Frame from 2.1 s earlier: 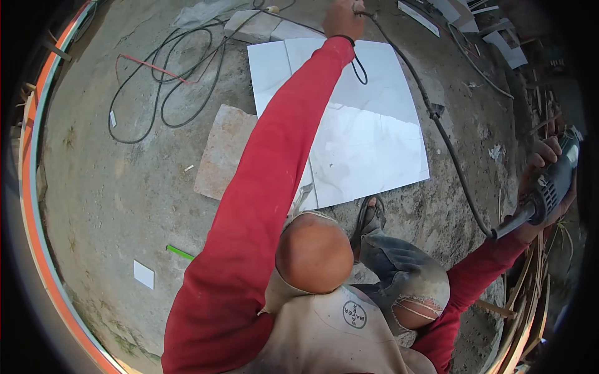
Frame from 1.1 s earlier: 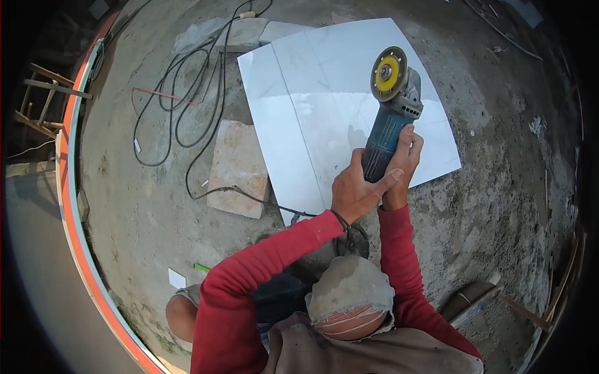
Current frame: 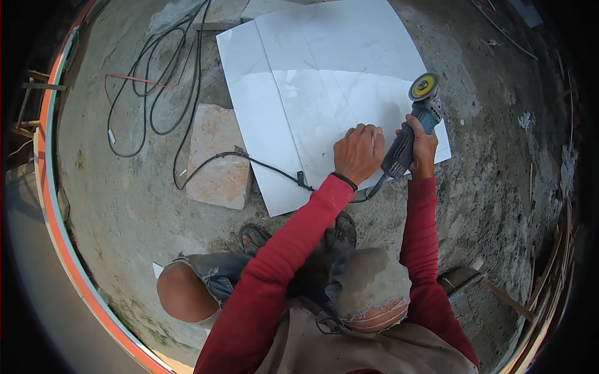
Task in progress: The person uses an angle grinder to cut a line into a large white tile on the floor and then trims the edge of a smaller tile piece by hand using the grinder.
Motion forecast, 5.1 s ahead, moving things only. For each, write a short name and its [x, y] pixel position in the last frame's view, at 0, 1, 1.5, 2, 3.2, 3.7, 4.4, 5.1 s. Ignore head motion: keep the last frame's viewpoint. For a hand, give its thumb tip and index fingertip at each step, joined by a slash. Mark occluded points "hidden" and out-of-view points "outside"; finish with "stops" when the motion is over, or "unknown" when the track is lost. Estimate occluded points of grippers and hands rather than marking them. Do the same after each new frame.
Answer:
angle grinder with yellow disc: [415, 128] [374, 153] [374, 158] [373, 159] [353, 95] [329, 45] [338, 56] [379, 164]
left hand: [377, 129]/[369, 129] [314, 93]/[308, 69] stops
right hand: [410, 117]/[411, 118] [365, 161]/[373, 144] [364, 164]/[375, 151] [364, 167]/[375, 153] [343, 100]/[359, 95] [319, 49]/[340, 49] [326, 58]/[343, 63] [371, 167]/[382, 162]

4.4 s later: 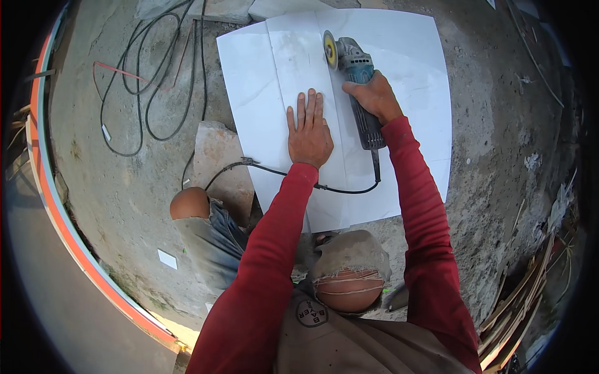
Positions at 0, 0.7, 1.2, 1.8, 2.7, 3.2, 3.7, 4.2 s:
angle grinder with yellow disc: [360, 82] [375, 207] [415, 257] [425, 244] [411, 245] [401, 266] [366, 282] [339, 332]
narrow white tile strip: [309, 112] [309, 112] [309, 112] [293, 133] [283, 131] [301, 118] [361, 131] [364, 139]
right hand: [347, 86]/[364, 87] [368, 212]/[379, 202] [427, 255]/[415, 245] [434, 246]/[431, 233] [406, 237]/[403, 239] [387, 266]/[387, 267] [350, 277]/[352, 280] [322, 323]/[326, 325]

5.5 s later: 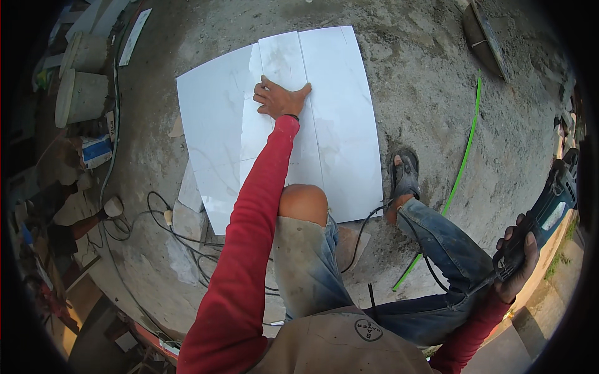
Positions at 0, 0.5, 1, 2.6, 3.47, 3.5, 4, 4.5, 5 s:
angle grinder with yellow disc: [546, 215] [543, 210] [540, 207] [538, 197] [477, 126] [473, 125] [431, 132] [422, 144] [411, 141]
left hand: [307, 89]/[262, 80] [307, 88]/[263, 81] [307, 87]/[263, 80] [308, 89]/[262, 81] [461, 154]/[442, 150] [453, 151]/[439, 153] [428, 153]/[415, 168] [417, 161]/[405, 186] [340, 134]/[332, 119]
right hand: [531, 235]/[526, 213] [533, 228]/[525, 207] [531, 227]/[523, 205] [523, 223]/[513, 206] [476, 135]/[457, 119] [473, 133]/[450, 120] [465, 127]/[427, 114] [451, 137]/[415, 129] [405, 132]/[402, 140]

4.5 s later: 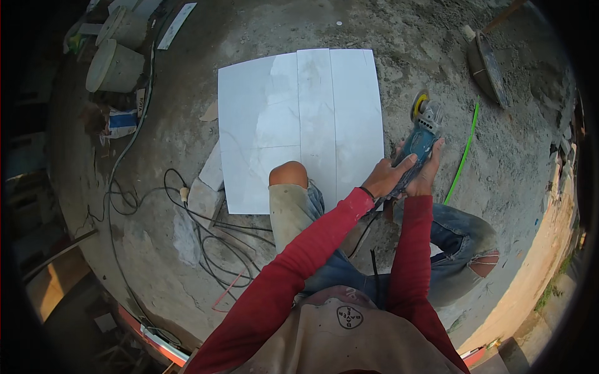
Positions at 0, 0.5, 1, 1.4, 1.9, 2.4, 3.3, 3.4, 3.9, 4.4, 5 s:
angle grinder with yellow disc: [418, 146] [410, 146] [365, 159] [356, 160] [355, 161] [354, 127] [353, 90] [354, 108] [365, 167] [432, 80] [397, 48]
left hand: [413, 156]/[403, 180] [353, 136]/[348, 124] [311, 146]/[317, 94] unknown
right hand: [442, 142]/[414, 135] [406, 139]/[403, 145] [357, 168]/[370, 165] [350, 171]/[364, 167] [349, 173]/[365, 170] [348, 138]/[364, 138] [345, 96]/[359, 100] [347, 115]/[364, 118] [361, 169]/[379, 168] [427, 68]/[423, 79] [395, 42]/[386, 45]

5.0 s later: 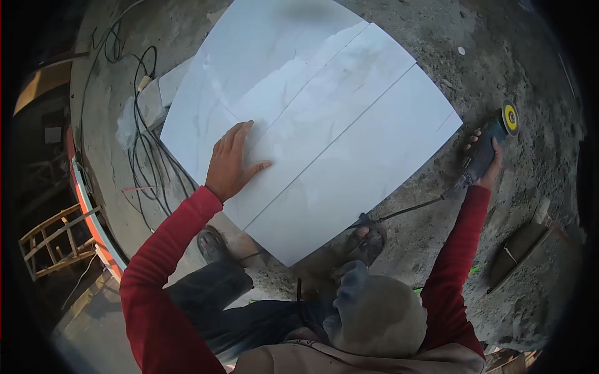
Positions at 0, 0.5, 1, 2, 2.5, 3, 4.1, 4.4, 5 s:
angle grinder with yellow disc: [487, 150] [480, 128] [481, 122] [458, 188] [458, 188] [458, 188] [479, 137] [480, 136] [485, 129]
narrow white tile strip: [314, 122] [304, 128] [271, 149] [269, 54] outside outside outside stops
left hand: [267, 170]/[248, 124] [278, 193]/[243, 153] [263, 209]/[217, 155] [284, 134]/[272, 106] [211, 208]/[225, 213] [215, 205]/[216, 201] [225, 206]/[224, 200] [259, 194]/[252, 186] [255, 193]/[248, 184]
right hand: [492, 141]/[480, 131] [485, 121]/[472, 119] [467, 123]/[471, 134] [344, 93]/[366, 113] outside [395, 5]/[406, 11] [469, 131]/[491, 137] [472, 138]/[490, 143] [472, 132]/[478, 136]

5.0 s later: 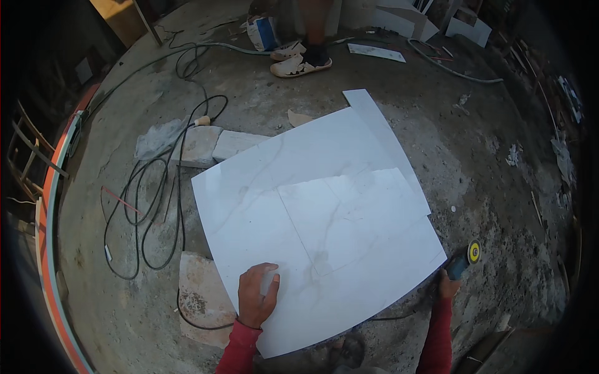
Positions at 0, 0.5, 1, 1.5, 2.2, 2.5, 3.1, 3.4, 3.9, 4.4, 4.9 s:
angle grinder with yellow disc: [459, 266] [416, 328] [205, 353] [96, 369] [96, 372] [98, 368] outside outside outside outside outside
narrow white tile strip: [393, 145] [393, 145] [393, 145] [374, 118] [380, 162] stops
large white marble-look tile: [318, 224] [318, 224] [318, 224] [318, 224] [318, 224] [318, 224] [318, 224] [318, 224] [318, 224] [312, 235] [316, 223]
left hand: [276, 278]/[274, 268] [359, 328]/[354, 312] [232, 308]/[249, 304] [91, 360]/[100, 354] unknown
right hand: [445, 271]/[449, 275] [396, 320]/[413, 301] [227, 346]/[237, 306] [349, 94]/[363, 64] [318, 289]/[334, 253] [331, 280]/[355, 251] [393, 228]/[420, 212] [391, 222]/[415, 209] [362, 243]/[377, 260] [327, 319]/[319, 331] [319, 305]/[312, 314]

